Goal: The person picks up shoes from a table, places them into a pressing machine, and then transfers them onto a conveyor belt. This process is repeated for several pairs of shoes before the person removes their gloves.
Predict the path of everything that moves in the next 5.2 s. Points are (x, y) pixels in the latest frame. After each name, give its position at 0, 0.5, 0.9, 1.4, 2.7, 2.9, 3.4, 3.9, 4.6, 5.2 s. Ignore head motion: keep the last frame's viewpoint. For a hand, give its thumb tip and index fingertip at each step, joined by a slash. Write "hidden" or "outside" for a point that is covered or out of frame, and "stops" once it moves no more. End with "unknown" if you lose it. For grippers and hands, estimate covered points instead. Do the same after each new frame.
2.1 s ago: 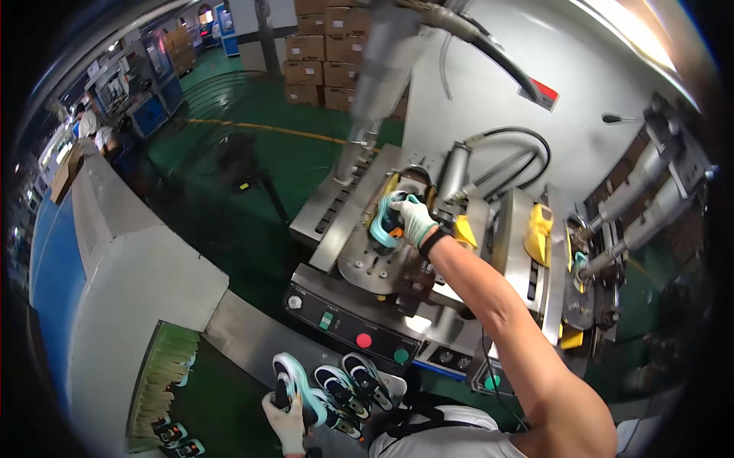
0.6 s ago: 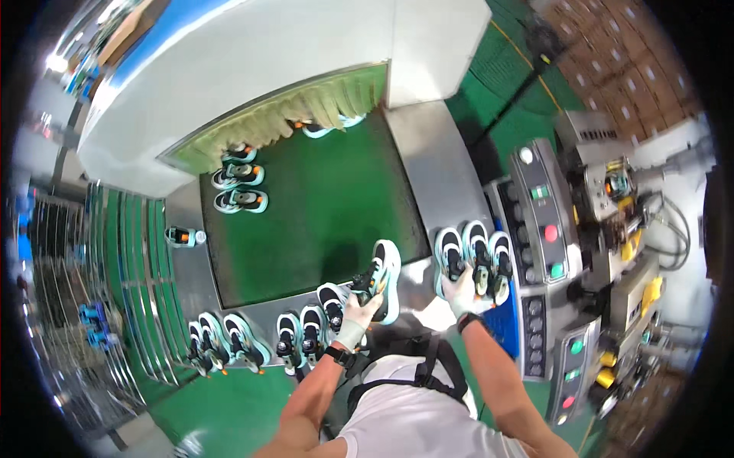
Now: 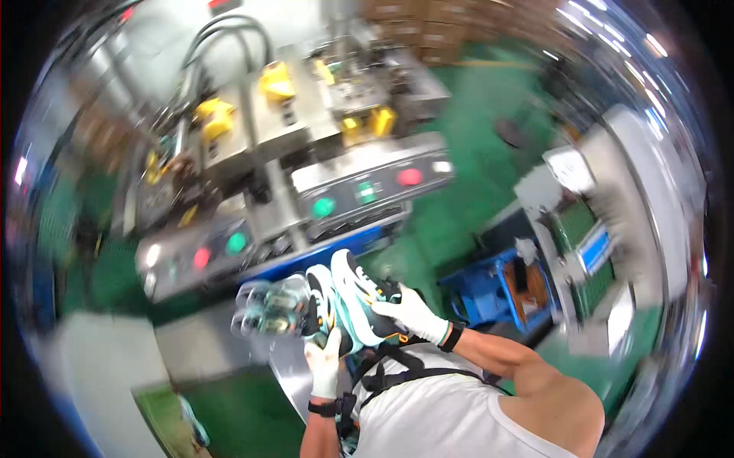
black and turquoise sneaker: (325, 307) (563, 226) (577, 223) (592, 211) (592, 211) (592, 211) (592, 211) (592, 211) hidden hidden
black and turquoise sneaker: (365, 298) (608, 280) (605, 271) hidden (618, 254) (618, 254) (618, 254) (618, 254) hidden hidden
black and turquoise sneaker: (335, 85) (335, 85) (335, 85) (335, 85) (335, 85) (335, 85) (326, 102) (340, 115) (271, 359) (266, 356)
black and turquoise sneaker: hidden hidden hidden (191, 431) (229, 344) (332, 217) (463, 154) (403, 90) (344, 94) (372, 83)
left hand: (339, 333)/(332, 330) (570, 243)/(564, 219) (582, 238)/(580, 213) (284, 358)/(274, 357) (279, 345)/(264, 334) (301, 210)/(291, 178) (330, 113)/(308, 101) (319, 134)/(305, 126) (294, 357)/(280, 364) (213, 417)/(201, 417)
right hand: (378, 307)/(379, 291) (603, 290)/(611, 295) (609, 268)/(617, 273) (426, 272)/(424, 255) (294, 353)/(266, 327) (345, 244)/(338, 231) (463, 199)/(453, 195) (413, 112)/(409, 113) (338, 104)/(340, 99) (316, 261)/(302, 230)

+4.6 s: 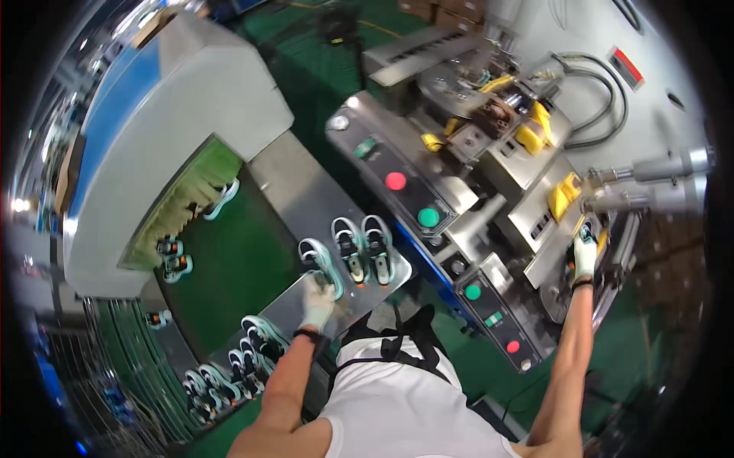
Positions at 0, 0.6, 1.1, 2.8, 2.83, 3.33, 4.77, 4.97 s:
black and turquoise sneaker: hidden hidden hidden (485, 88) (485, 88) (468, 105) (299, 282) (302, 287)
black and turquoise sneaker: (586, 237) (604, 258) (604, 258) (604, 258) (604, 258) (604, 258) hidden hidden
black and turquoise sneaker: (221, 198) (221, 198) (243, 216) (531, 231) (532, 230) (528, 246) (459, 102) (437, 98)
left hand: (331, 286)/(318, 274) (237, 221)/(231, 210) (243, 228)/(237, 218) (433, 130)/(428, 103) (438, 120)/(431, 95) (459, 113)/(452, 99) (322, 307)/(299, 298) (326, 308)/(303, 302)
right hand: (576, 235)/(581, 232) (432, 283)/(455, 258) (386, 269)/(405, 258) (522, 270)/(512, 242) (521, 268)/(514, 241) (506, 284)/(515, 260) (459, 95)/(462, 96) (421, 194)/(438, 162)

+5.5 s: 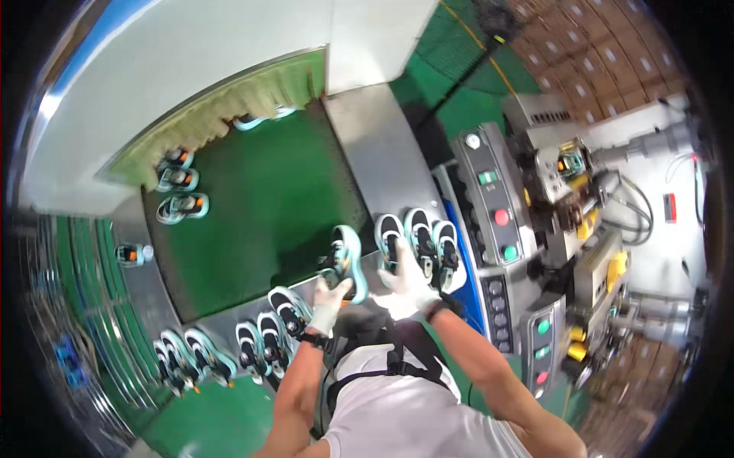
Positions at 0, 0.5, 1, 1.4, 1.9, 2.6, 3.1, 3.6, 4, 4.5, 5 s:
black and turquoise sneaker: (344, 263) (386, 265) (487, 438) outside outside outside outside outside outside outside hidden
black and turquoise sneaker: (390, 243) (412, 291) (464, 455) outside outside outside outside outside outside outside hidden
black and turquoise sneaker: (600, 314) (600, 314) (600, 314) (600, 314) (600, 314) (600, 314) (600, 314) (600, 314) (578, 305) (573, 294) (431, 312)
black and turquoise sneaker: (259, 118) (259, 118) (259, 118) (259, 118) (259, 118) (276, 120) (310, 204) (522, 352) (546, 401) (565, 391) (575, 293)
left hand: (348, 284)/(336, 273) (374, 302)/(366, 282) (469, 434)/(477, 422) outside (464, 412)/(468, 408) (266, 120)/(267, 95) (305, 214)/(298, 197) (513, 340)/(525, 329) (577, 314)/(581, 295) (584, 296)/(579, 290) (438, 336)/(436, 320)
right hand: (388, 267)/(406, 235) (423, 302)/(434, 292) outside outside (463, 450)/(467, 448) (443, 397)/(446, 397) (444, 357)/(448, 353) (506, 360)/(504, 339) (531, 413)/(529, 398) (546, 400)/(551, 391) (567, 283)/(566, 288)

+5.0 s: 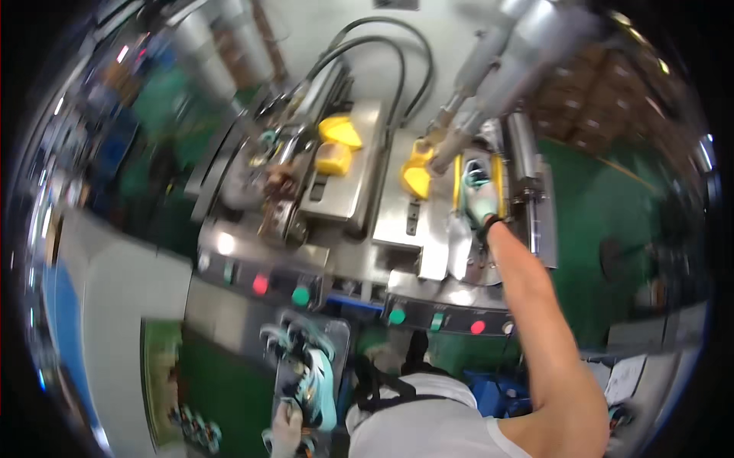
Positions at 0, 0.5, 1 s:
black and turquoise sneaker: (312, 386) (299, 349) (358, 346)
black and turquoise sneaker: (476, 185) (458, 212) hidden
left hand: (298, 411)/(293, 400) (303, 373)/(281, 372) (178, 327)/(171, 321)
right hand: (461, 187)/(470, 187) (422, 264)/(434, 236) (453, 324)/(455, 295)

